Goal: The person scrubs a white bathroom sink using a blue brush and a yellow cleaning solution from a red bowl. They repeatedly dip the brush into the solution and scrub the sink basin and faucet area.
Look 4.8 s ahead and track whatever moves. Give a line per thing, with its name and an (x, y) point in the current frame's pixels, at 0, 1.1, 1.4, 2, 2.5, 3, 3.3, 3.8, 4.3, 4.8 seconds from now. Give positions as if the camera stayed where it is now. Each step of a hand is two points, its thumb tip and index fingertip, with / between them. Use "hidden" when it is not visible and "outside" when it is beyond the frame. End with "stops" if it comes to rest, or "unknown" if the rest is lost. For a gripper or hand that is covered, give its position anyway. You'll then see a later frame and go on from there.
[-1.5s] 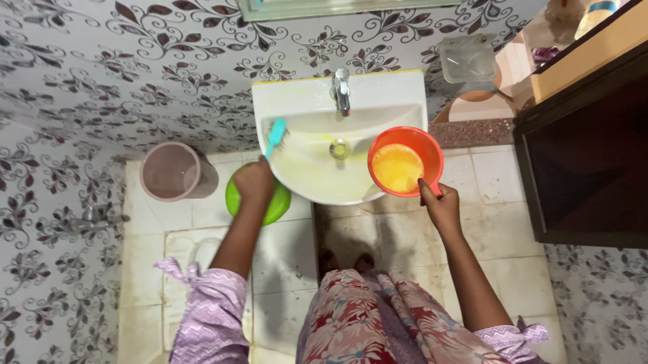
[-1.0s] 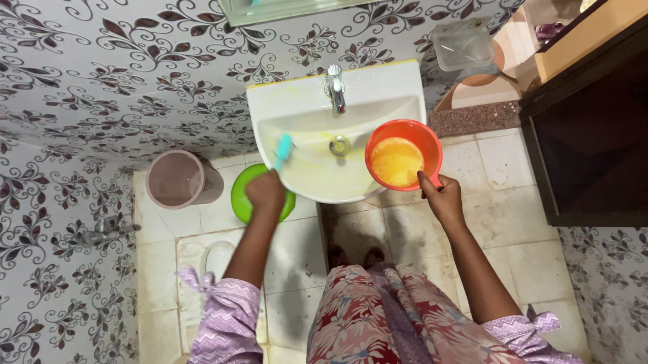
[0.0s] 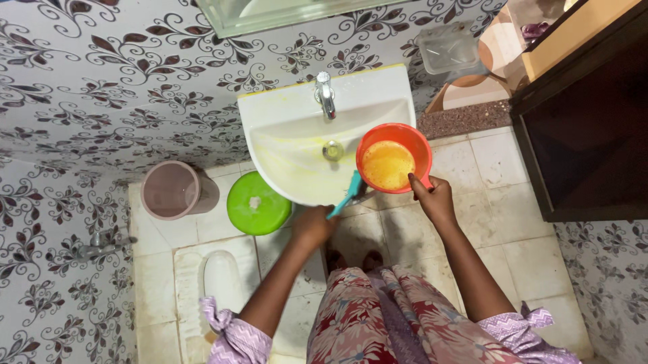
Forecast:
turquoise scrub brush: (348, 194) (284, 176) (271, 162) (302, 174) (356, 187) (354, 178) (307, 172) (352, 190) (360, 196) (338, 192)
left hand: (328, 217)/(325, 212) (274, 197)/(272, 196) (261, 189)/(260, 187) (297, 189)/(297, 190) (346, 197)/(342, 197) (349, 194)/(347, 196) (312, 189)/(312, 192) (338, 206)/(335, 205) (356, 209)/(350, 208) (323, 207)/(319, 200)

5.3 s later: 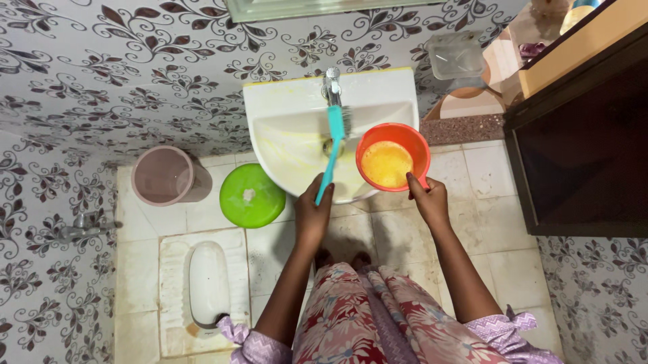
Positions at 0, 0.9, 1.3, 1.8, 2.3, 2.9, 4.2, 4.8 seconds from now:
turquoise scrub brush: (333, 154) (371, 186) (369, 192) (372, 186) (363, 195) (340, 173) (399, 139) (401, 119)
red plastic mug: (393, 158) (382, 170) (378, 174) (377, 174) (355, 184) (323, 175) (305, 168) (305, 169)
left hand: (333, 187)/(328, 177) (375, 223)/(378, 218) (400, 222)/(401, 214) (389, 234)/(387, 220) (345, 218)/(344, 216) (319, 208)/(317, 203) (304, 204)/(298, 203) (307, 204)/(302, 203)
right hand: (409, 176)/(411, 193) (391, 203)/(392, 211) (390, 205)/(403, 198) (358, 213)/(360, 209) (378, 216)/(381, 200) (367, 207)/(358, 185) (417, 138)/(414, 139) (422, 137)/(421, 137)

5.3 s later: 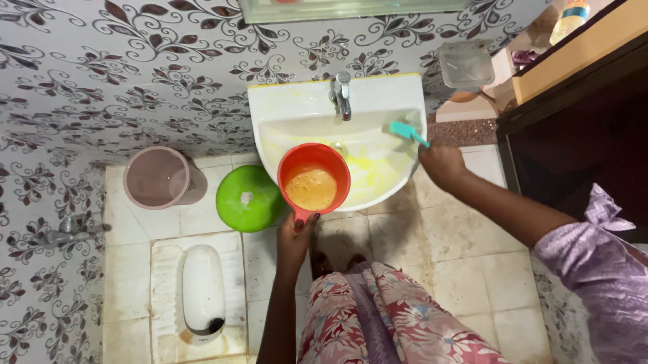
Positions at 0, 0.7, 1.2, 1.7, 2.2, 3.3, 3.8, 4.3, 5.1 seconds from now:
turquoise scrub brush: (413, 135) (381, 188) (384, 186) (400, 160) (408, 116) (419, 122) (410, 132) (388, 163) (398, 134)
right hand: (430, 162)/(429, 161) (413, 201)/(408, 195) (417, 200)/(410, 191) (423, 160)/(416, 157) (429, 127)/(427, 125) (442, 144)/(441, 138) (435, 150)/(432, 148) (415, 167)/(408, 160) (410, 158)/(407, 148)

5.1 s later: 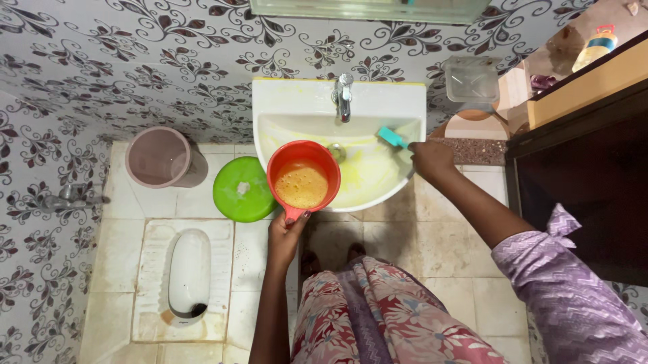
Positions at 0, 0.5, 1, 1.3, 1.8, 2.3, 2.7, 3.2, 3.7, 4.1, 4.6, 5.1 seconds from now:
turquoise scrub brush: (399, 142) (394, 145) (383, 161) (354, 181) (377, 157) (381, 146) (343, 176) (322, 182) (340, 178) (396, 142) (392, 149) (396, 143)
red plastic mug: (303, 177) (301, 177) (302, 176) (301, 175) (305, 176) (302, 176) (299, 172) (282, 168) stops
left hand: (306, 214)/(306, 211) (305, 213)/(304, 208) (306, 212)/(305, 209) (305, 212)/(304, 208) (307, 214)/(305, 207) (305, 213)/(303, 209) (300, 209)/(295, 205) (286, 206)/(281, 208) (289, 204)/(285, 203) stops
right hand: (408, 167)/(407, 157) (401, 173)/(401, 167) (395, 177)/(392, 173) (374, 194)/(368, 185) (388, 177)/(384, 168) (390, 167)/(387, 162) (357, 187)/(355, 185) (337, 195)/(335, 190) (351, 195)/(350, 191) (406, 161)/(404, 159) (397, 179)/(398, 172) (403, 172)/(400, 165)

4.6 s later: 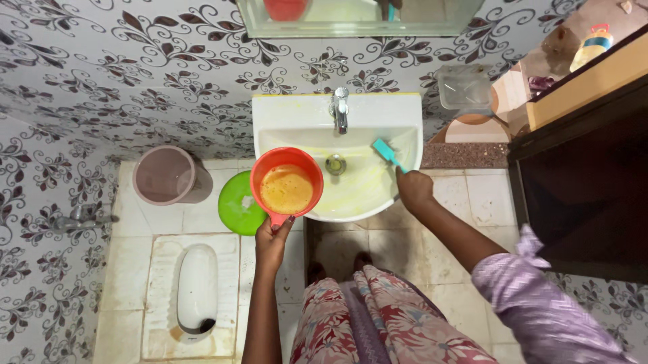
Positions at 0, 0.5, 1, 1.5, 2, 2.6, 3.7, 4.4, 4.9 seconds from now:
turquoise scrub brush: (391, 158) (395, 152) (389, 167) (397, 171) (388, 187) (414, 162) (427, 156) (424, 147) (421, 146)
right hand: (397, 187)/(398, 180) (403, 181)/(400, 173) (393, 192)/(395, 192) (406, 192)/(406, 192) (402, 203)/(399, 200) (437, 188)/(427, 179) (438, 193)/(438, 175) (433, 181)/(432, 164) (433, 176)/(432, 161)

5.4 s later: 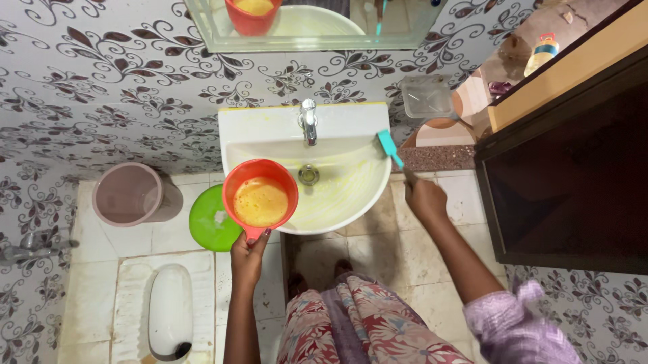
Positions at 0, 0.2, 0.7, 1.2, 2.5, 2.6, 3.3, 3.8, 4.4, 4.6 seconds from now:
turquoise scrub brush: (394, 156) (397, 166) (398, 158) (398, 161) (397, 154) (397, 176) (391, 200) (395, 159) (395, 192) (367, 233)
right hand: (407, 187)/(405, 173) (410, 195)/(409, 181) (410, 187)/(410, 174) (408, 192)/(409, 176) (408, 188)/(408, 172) (407, 209)/(407, 193) (400, 233)/(400, 215) (406, 193)/(406, 176) (406, 231)/(405, 212) (387, 270)/(382, 246)

